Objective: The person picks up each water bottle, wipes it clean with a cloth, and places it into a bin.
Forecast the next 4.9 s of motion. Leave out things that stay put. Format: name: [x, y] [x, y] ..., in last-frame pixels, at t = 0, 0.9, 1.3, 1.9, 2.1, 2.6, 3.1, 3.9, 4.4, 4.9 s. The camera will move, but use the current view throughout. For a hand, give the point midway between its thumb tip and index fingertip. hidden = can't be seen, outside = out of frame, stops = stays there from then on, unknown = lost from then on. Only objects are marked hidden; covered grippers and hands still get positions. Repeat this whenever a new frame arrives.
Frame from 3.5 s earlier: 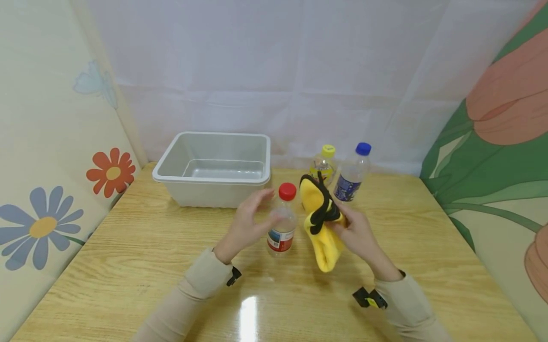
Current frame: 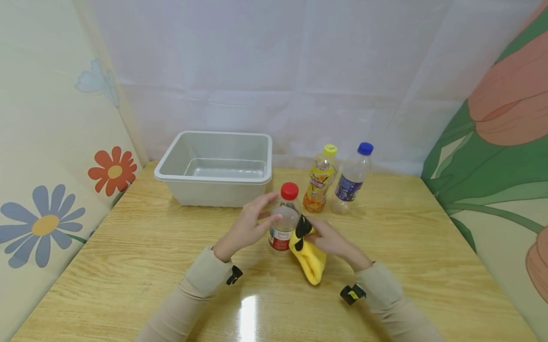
yellow cloth with black trim: [308, 251] [317, 240] [319, 235] [322, 230] [321, 228] [321, 225] [319, 219] [312, 218] [313, 224] [313, 236]
right hand: [305, 229] [319, 225] [326, 222] [330, 218] [330, 215] [329, 213] [329, 207] [318, 206] [312, 212] [309, 219]

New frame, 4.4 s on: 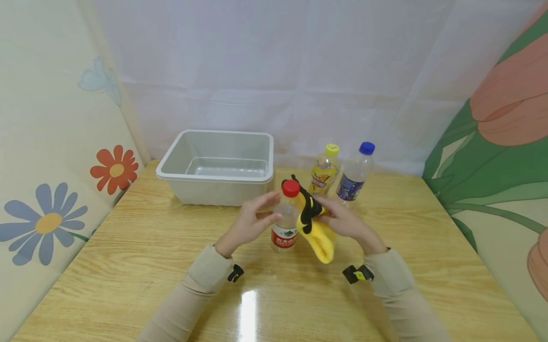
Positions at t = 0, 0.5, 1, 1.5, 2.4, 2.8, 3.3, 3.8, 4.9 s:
clear water bottle with red cap: [286, 219] [286, 220] [287, 219] [287, 219] [287, 219] [289, 219] [284, 217] [272, 207] [252, 200]
yellow cloth with black trim: [314, 223] [315, 235] [318, 246] [345, 249] [341, 258] [341, 260] stops
left hand: [285, 206] [285, 204] [285, 205] [285, 204] [287, 204] [291, 208] [285, 205] [270, 196] [247, 187]
right hand: [313, 211] [311, 219] [314, 226] [345, 231] [338, 255] [333, 264] [335, 256] [319, 210] [273, 172]

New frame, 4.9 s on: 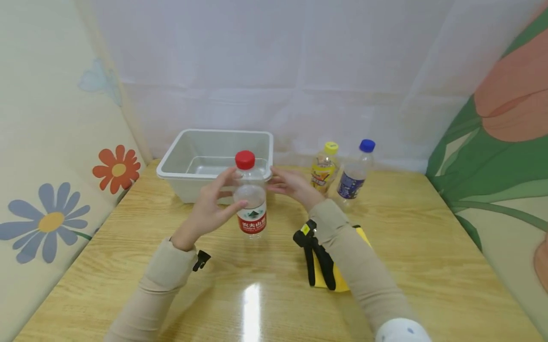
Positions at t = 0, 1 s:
clear water bottle with red cap: [250, 199] [217, 159]
left hand: [245, 186] [208, 139]

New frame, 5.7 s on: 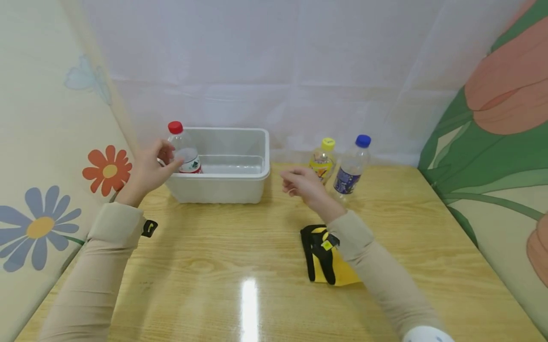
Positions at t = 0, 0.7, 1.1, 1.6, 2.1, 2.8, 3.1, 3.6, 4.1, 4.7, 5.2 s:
orange-labeled bottle with yellow cap: [320, 168] [320, 168] [320, 168] [320, 168] [320, 168] [320, 168] [320, 168] [317, 173] [317, 176] [314, 183] [305, 189]
left hand: [179, 155] [217, 179] [238, 192] [256, 201] [283, 195] [311, 172] [319, 169] [325, 167] [325, 170] [319, 177] [310, 183]
right hand: [284, 175] [306, 193] [321, 211] [338, 233] [339, 255] [334, 263] stops

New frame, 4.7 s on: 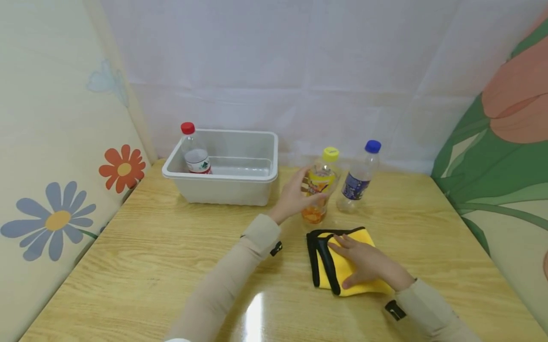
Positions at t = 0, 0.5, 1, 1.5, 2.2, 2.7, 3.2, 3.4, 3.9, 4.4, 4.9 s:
yellow cloth with black trim: [344, 261] [344, 261] [344, 261] [344, 261] [344, 260] [345, 267] [350, 262] [352, 250] [344, 238] [329, 235] [319, 240]
orange-labeled bottle with yellow cap: [320, 186] [311, 192] [303, 204] [293, 222] [289, 234] stops
left hand: [327, 181] [317, 187] [309, 202] [299, 216] [293, 229] [292, 233] [292, 233] [293, 233] [292, 233] [291, 222] [292, 223]
right hand: [341, 268] [341, 267] [341, 267] [340, 267] [340, 263] [342, 265] [347, 252] [352, 240] [348, 230] [335, 226] [322, 230]

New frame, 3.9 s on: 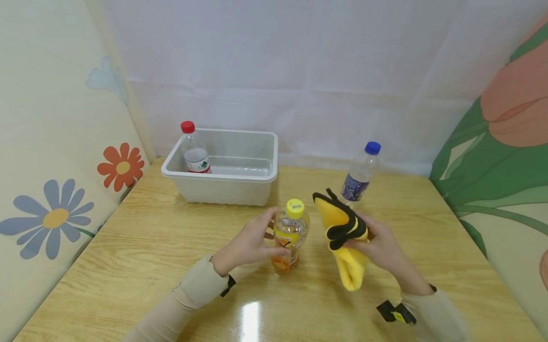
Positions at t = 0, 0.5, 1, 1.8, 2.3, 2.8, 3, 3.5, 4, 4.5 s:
yellow cloth with black trim: [343, 238] [328, 236] [318, 240] [315, 249] [315, 260] [318, 263] [320, 263] [320, 263] [326, 253] [331, 242]
left hand: [291, 233] [291, 222] [292, 223] [292, 221] [292, 221] [292, 221] [292, 221] [291, 221] [289, 217] [286, 215]
right hand: [348, 231] [335, 226] [322, 230] [314, 236] [310, 245] [309, 248] [311, 248] [313, 247] [326, 241] [337, 233]

